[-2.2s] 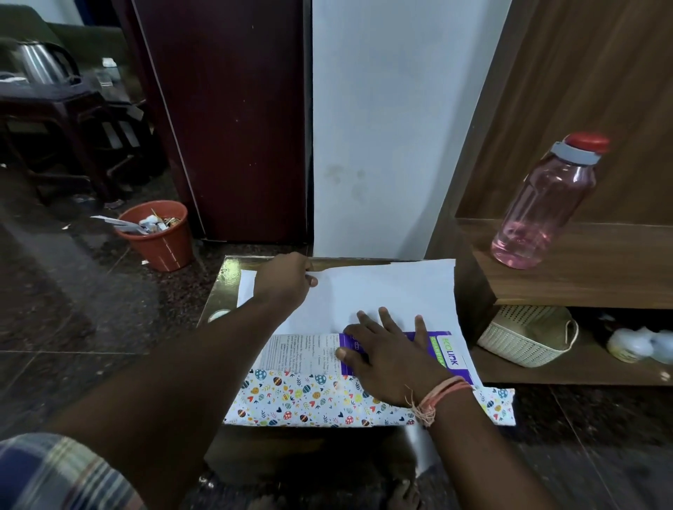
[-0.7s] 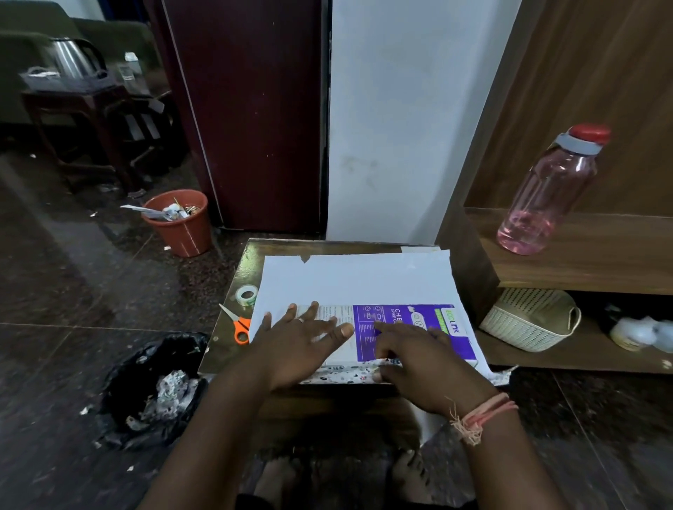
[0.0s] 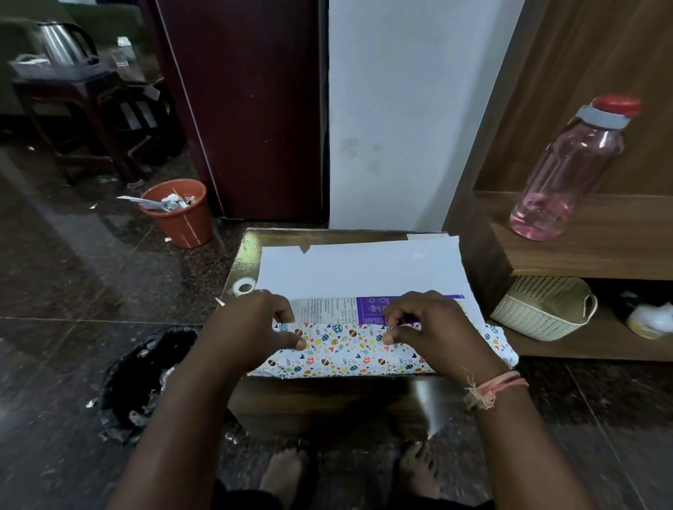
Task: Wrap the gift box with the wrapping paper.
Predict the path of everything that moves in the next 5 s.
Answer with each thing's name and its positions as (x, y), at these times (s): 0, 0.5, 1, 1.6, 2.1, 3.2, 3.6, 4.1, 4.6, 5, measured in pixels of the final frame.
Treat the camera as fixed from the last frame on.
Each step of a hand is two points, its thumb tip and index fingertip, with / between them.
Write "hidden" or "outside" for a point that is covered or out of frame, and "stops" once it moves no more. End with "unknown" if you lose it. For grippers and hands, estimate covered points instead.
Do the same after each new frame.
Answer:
patterned wrapping paper: (360, 326) (358, 327) (359, 289) (343, 291) (368, 337) (369, 333) (370, 333) (373, 306) (371, 303) (374, 297)
purple and white flat box: (368, 312) (366, 312) (371, 310) (361, 310) (369, 317) hidden hidden hidden (372, 289) hidden
orange-handled scissors: (223, 313) (223, 313) (223, 313) (223, 313) (223, 313) (223, 313) (223, 313) (223, 313) (223, 313) (241, 302)
left hand: (307, 345)/(289, 327) (268, 349)/(260, 335) (365, 339)/(371, 315) (367, 333)/(371, 328) (346, 341)/(359, 332) (303, 337)/(292, 277) (339, 369)/(338, 318) (333, 329)/(283, 279) (312, 303)/(263, 276) (246, 322)/(243, 310)
right hand: (382, 340)/(392, 334) (384, 338)/(392, 328) (383, 320)/(390, 289) (364, 264)/(362, 233) (400, 316)/(386, 307) (418, 364)/(377, 329) (396, 367)/(385, 332) (383, 326)/(386, 293) (400, 297)/(399, 284) (380, 320)/(386, 287)

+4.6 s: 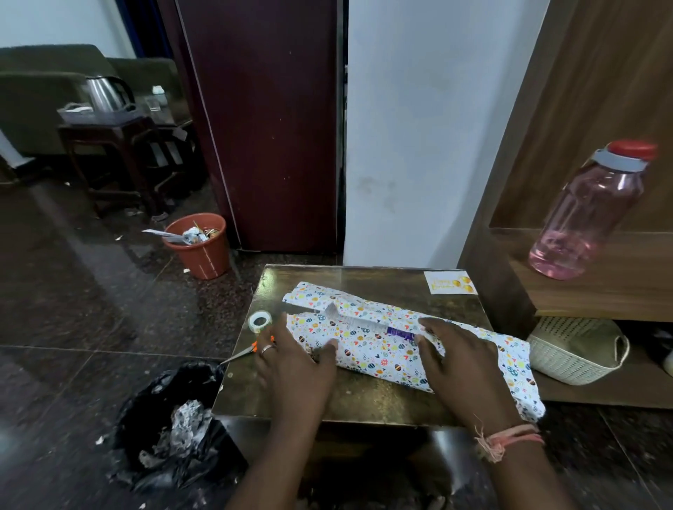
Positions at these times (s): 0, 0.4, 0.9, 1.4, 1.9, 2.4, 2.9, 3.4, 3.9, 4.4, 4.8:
patterned wrapping paper: (391, 345) (394, 340) (398, 335) (399, 335) (406, 343) (401, 341) (399, 331) (409, 338) (415, 338) (407, 341) (405, 340)
purple and white flat box: (391, 331) hidden hidden hidden (406, 325) (406, 321) (405, 318) (408, 326) (419, 338) hidden hidden
orange-handled scissors: (248, 350) (263, 344) (271, 346) (280, 351) stops
left hand: (331, 344)/(283, 316) (264, 362)/(261, 349) (271, 362)/(267, 357) (367, 355)/(353, 325) (395, 363)/(384, 330) (386, 363)/(381, 332) (373, 341)/(374, 314) (336, 286)/(331, 297) (364, 352)/(362, 343) (370, 352)/(331, 327) (356, 360)/(348, 348)
right hand: (421, 340)/(419, 326) (401, 365)/(406, 329) (401, 356)/(415, 330) (416, 346)/(419, 325) (469, 345)/(442, 322) (486, 339)/(473, 309) (477, 334)/(466, 318) (469, 354)/(458, 336) (469, 368)/(460, 350) (448, 375)/(445, 360) (451, 380)/(452, 360)

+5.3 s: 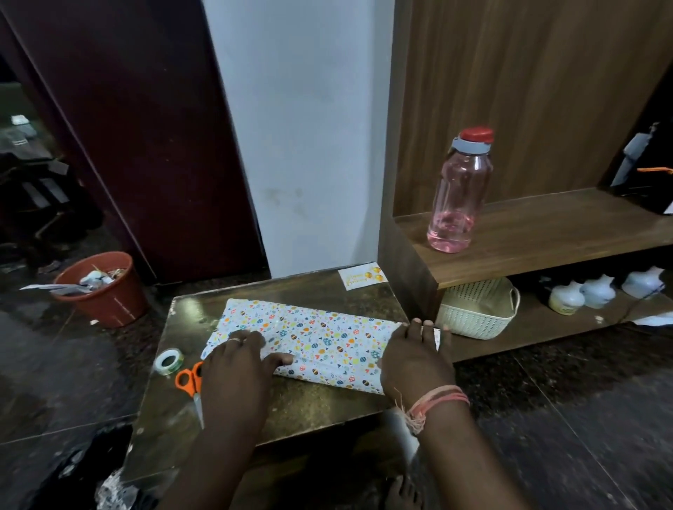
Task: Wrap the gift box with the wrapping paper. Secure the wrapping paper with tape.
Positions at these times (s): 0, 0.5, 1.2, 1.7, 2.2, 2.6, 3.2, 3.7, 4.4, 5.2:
patterned wrapping paper: (321, 343) (301, 342) (280, 339) (316, 304) (306, 313) (298, 317) (283, 313) (283, 299) stops
purple and white flat box: hidden hidden (314, 324) (321, 321) (319, 326) (316, 325) (312, 326) (338, 321) stops
small roll of clear tape: (168, 363) (168, 363) (168, 363) (168, 363) (168, 363) (168, 363) (174, 359) (155, 350) (242, 341) (257, 330)
left hand: (287, 359)/(264, 355) (273, 374)/(259, 354) (305, 369)/(283, 364) (292, 361)/(280, 343) (282, 361)/(271, 340) (230, 356)/(228, 340) (185, 368)/(174, 339) (170, 345)/(165, 343) (227, 343)/(252, 332) (239, 327)/(265, 322)
right hand: (387, 351)/(405, 315) (340, 366)/(322, 330) (364, 298)/(368, 281) (324, 345)/(343, 312) (326, 344)/(343, 314) (325, 340)/(343, 316) (326, 321)/(328, 312) (320, 307)/(316, 308) (265, 355)/(262, 330) (273, 340)/(274, 319)

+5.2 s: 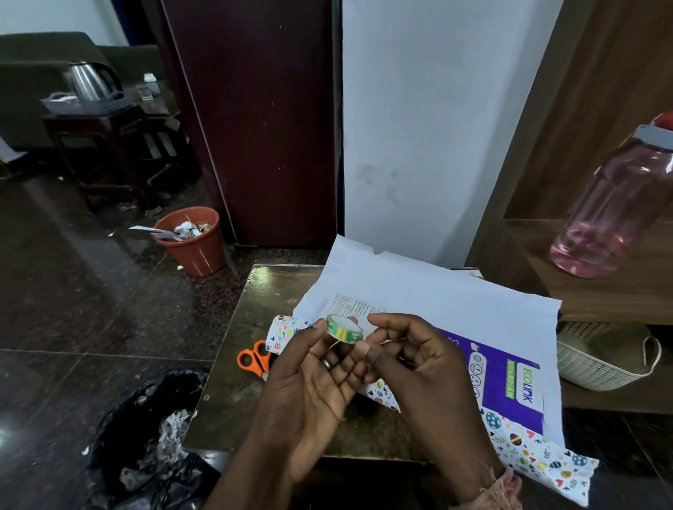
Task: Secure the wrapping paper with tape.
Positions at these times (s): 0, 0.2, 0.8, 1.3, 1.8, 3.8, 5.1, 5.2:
orange-handled scissors: (257, 362) (257, 362) (257, 362) (257, 362) (257, 362) (225, 350) (352, 351) (351, 358)
small roll of clear tape: (344, 329) (349, 332) (348, 332) (358, 347) (345, 385) (156, 338) (281, 351) (277, 353)
left hand: (327, 322)/(351, 320) (332, 322)/(355, 326) (331, 320)/(355, 324) (369, 347)/(363, 318) (352, 393)/(390, 340) (166, 354)/(207, 282) (300, 349)/(326, 293) (295, 351)/(327, 302)
right hand: (365, 348)/(370, 324) (374, 338)/(373, 327) (369, 348)/(368, 324) (382, 337)/(378, 342) (396, 328)/(386, 326) (229, 352)/(220, 327) (346, 374)/(353, 398) (337, 384)/(351, 409)

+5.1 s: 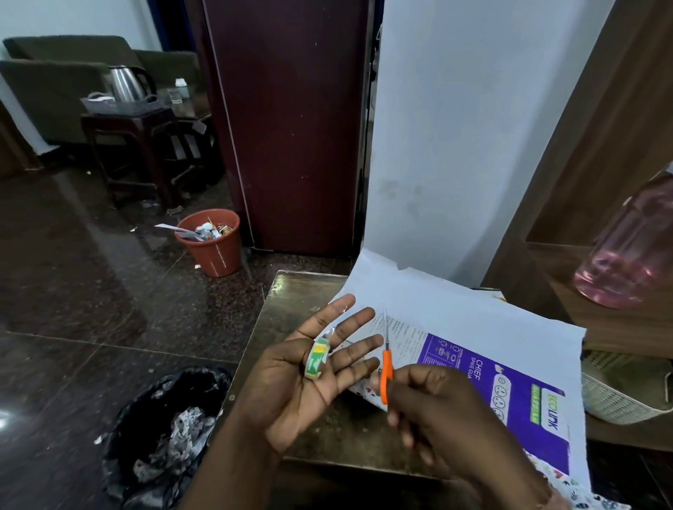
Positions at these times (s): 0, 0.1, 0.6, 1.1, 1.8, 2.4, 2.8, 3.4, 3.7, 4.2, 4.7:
orange-handled scissors: (387, 363) (388, 370) (374, 404) (370, 399) (373, 395) (304, 410) (282, 388) (287, 399) stops
small roll of clear tape: (317, 358) (312, 359) (323, 369) (329, 376) (324, 377) (248, 344) (245, 345) (289, 367) (298, 371) (303, 363) (282, 354)
piece of clear tape: hidden hidden hidden hidden hidden (273, 299) (264, 301) (325, 303) (324, 301) (315, 280) (262, 291)
left hand: (333, 357)/(360, 304) (328, 358)/(360, 313) (337, 371)/(381, 347) (343, 377)/(388, 354) (344, 378)/(388, 357) (258, 339)/(285, 297) (256, 342)/(278, 297) (301, 364)/(331, 306) (302, 374)/(333, 308) (308, 365)/(323, 288) (269, 354)/(260, 292)
right hand: (377, 385)/(384, 409) (371, 393)/(384, 419) (368, 435)/(363, 451) (365, 420)/(362, 447) (370, 424)/(368, 439) (307, 427)/(322, 440) (283, 407)/(297, 429) (308, 354)/(298, 350) (316, 354)/(312, 361) (326, 343)/(315, 353) (335, 349)/(304, 379)

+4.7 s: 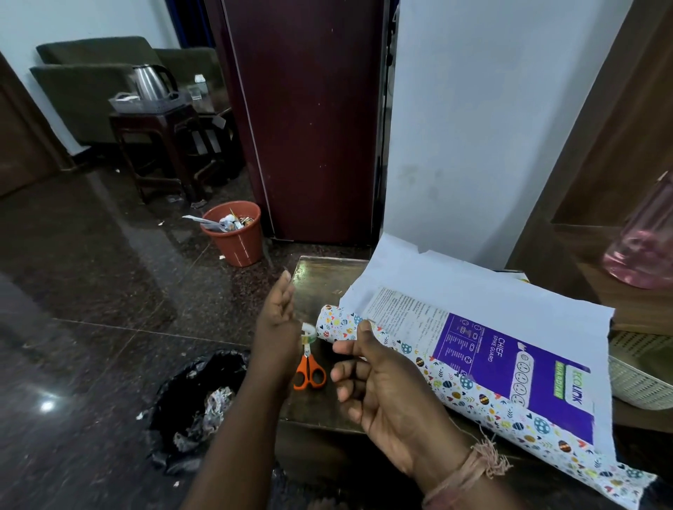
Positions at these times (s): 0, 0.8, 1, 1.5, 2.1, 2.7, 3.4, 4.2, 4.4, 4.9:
patterned wrapping paper: (478, 342) (478, 342) (478, 342) (478, 342) (478, 342) (477, 330) (476, 330) (466, 330) (462, 332) (466, 337)
purple and white flat box: (471, 350) (471, 350) (471, 350) (471, 350) (471, 350) (472, 334) (479, 338) (471, 331) (467, 335) (469, 342)
small roll of clear tape: (307, 332) (300, 331) (298, 331) stops
piece of clear tape: (287, 273) (328, 290) (341, 296) (381, 312) hidden hidden hidden hidden hidden hidden
left hand: (295, 332)/(285, 274) (297, 318)/(282, 281) (299, 323)/(296, 278) (366, 361)/(375, 330) (394, 337)/(400, 290) (421, 349)/(437, 333) (436, 327)/(403, 302) (453, 371)/(404, 361) (445, 380)/(433, 376) (449, 379)/(378, 348)
right hand: (359, 323)/(329, 352) (348, 329)/(317, 363) (353, 325)/(322, 355) (381, 309)/(379, 300) (456, 321)/(453, 325) (500, 343)/(479, 355) (511, 342)/(504, 337) (462, 342)/(483, 319) (463, 335)/(487, 324) (454, 353)/(488, 328)

